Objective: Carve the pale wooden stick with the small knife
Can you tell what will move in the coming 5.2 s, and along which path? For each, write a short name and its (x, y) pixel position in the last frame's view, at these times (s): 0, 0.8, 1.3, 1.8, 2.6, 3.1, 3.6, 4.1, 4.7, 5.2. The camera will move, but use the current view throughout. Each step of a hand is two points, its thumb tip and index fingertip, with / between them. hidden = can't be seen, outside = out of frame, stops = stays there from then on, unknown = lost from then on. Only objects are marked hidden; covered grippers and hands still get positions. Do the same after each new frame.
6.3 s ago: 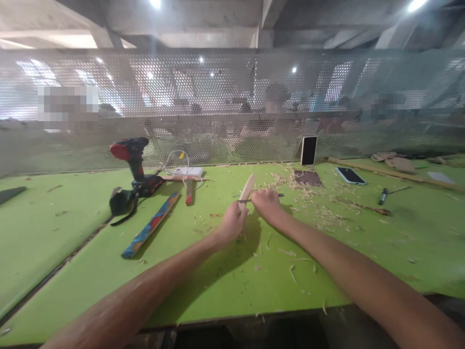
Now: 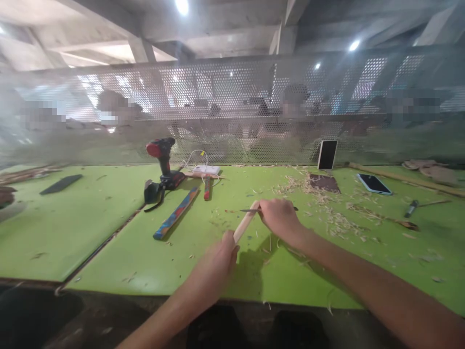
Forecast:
pale wooden stick: (235, 239) (238, 251) (241, 264) (237, 262) (241, 241) (247, 248) (248, 219) (251, 217) (253, 207) (259, 222)
small carving knife: (259, 210) (266, 213) (273, 202) (259, 226) (253, 219) (273, 201) (259, 217) (261, 209) (262, 201) (274, 197)
left hand: (232, 248)/(234, 252) (227, 264)/(235, 266) (234, 273)/(238, 270) (255, 259)/(250, 256) (263, 245)/(249, 239) (261, 252)/(257, 242) (268, 227)/(254, 226) (268, 234)/(255, 225) (265, 219)/(259, 217) (270, 227)/(262, 227)
right hand: (263, 207)/(259, 214) (272, 210)/(269, 220) (281, 207)/(278, 212) (264, 222)/(261, 230) (259, 213)/(257, 219) (277, 195)/(277, 207) (263, 216)/(263, 224) (267, 206)/(264, 209) (268, 205)/(264, 213) (277, 202)/(275, 206)

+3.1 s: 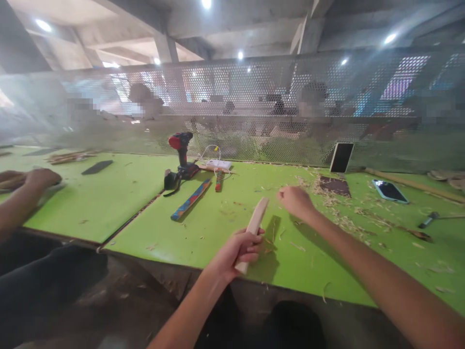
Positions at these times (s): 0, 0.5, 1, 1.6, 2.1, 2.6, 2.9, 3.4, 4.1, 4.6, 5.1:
pale wooden stick: (251, 236) (254, 211) (256, 210) (259, 202) (264, 216) (262, 206) (263, 210) (266, 212) (261, 205) (259, 202) (254, 199)
small carving knife: (280, 199) (265, 213) (267, 206) (269, 198) (281, 195) (272, 201) (281, 196) (287, 193) (292, 189) (268, 204) (269, 187)
left hand: (263, 240)/(261, 232) (272, 220)/(259, 219) (272, 227)/(260, 218) (270, 213)/(265, 211) (273, 222)/(266, 221) (271, 215)/(264, 216) (270, 219)/(265, 219) (273, 224)/(266, 221) (270, 215)/(260, 217) (274, 207)/(259, 214) (268, 207)/(256, 210)
right hand: (283, 193)/(283, 204) (268, 212)/(268, 219) (273, 203)/(270, 206) (274, 202)/(270, 209) (283, 200)/(281, 204) (275, 201)/(272, 208) (286, 196)/(282, 202) (293, 196)/(288, 200) (296, 193)/(293, 199) (269, 203)/(267, 209) (270, 188)/(269, 192)

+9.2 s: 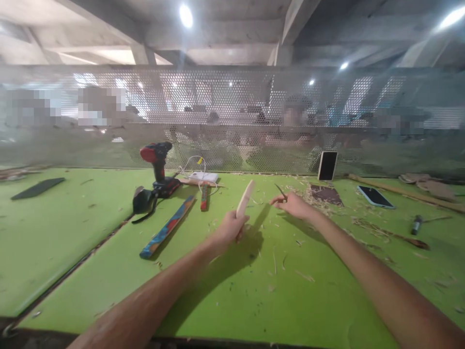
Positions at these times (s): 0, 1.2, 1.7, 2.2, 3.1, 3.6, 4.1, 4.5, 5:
pale wooden stick: (240, 210) (248, 223) (248, 223) (248, 223) (248, 223) (249, 221) (244, 223) (246, 213) (246, 211)
small carving knife: (285, 197) (282, 205) (282, 203) (280, 205) (286, 201) (294, 201) (290, 203) (281, 202) (272, 207)
right hand: (272, 205)/(271, 207) (282, 207)/(278, 207) (283, 206)/(278, 208) (284, 208)/(278, 208) (288, 203)/(284, 204) (295, 204)/(291, 204) (288, 206)/(283, 206) (281, 202)/(272, 199) (273, 209)/(264, 208)

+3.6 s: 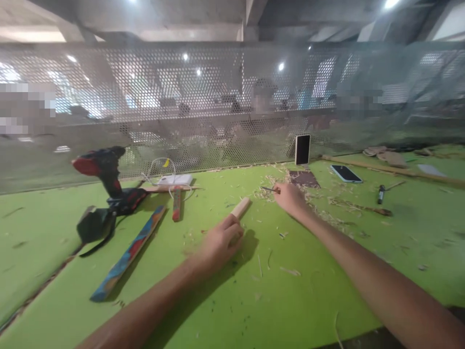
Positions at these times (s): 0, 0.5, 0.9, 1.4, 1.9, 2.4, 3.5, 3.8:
pale wooden stick: (228, 222) (225, 224) (226, 213) (225, 211) (220, 204) (226, 207) (231, 212) (226, 206)
small carving knife: (275, 190) (271, 192) (262, 193) (253, 200) (249, 205) (256, 193) (257, 196) (261, 193)
left hand: (240, 233)/(241, 239) (227, 224)/(231, 222) (222, 221)/(226, 215) (227, 220)/(229, 212) (222, 211)/(221, 204) (228, 213)/(228, 204) (232, 219)/(233, 219) (228, 212)/(228, 211)
right hand: (276, 192)/(272, 193) (270, 195)/(265, 196) (262, 193)/(253, 192) (254, 202)/(246, 202) (250, 207)/(247, 209) (252, 194)/(250, 197) (251, 194)/(256, 206) (257, 189)/(262, 202)

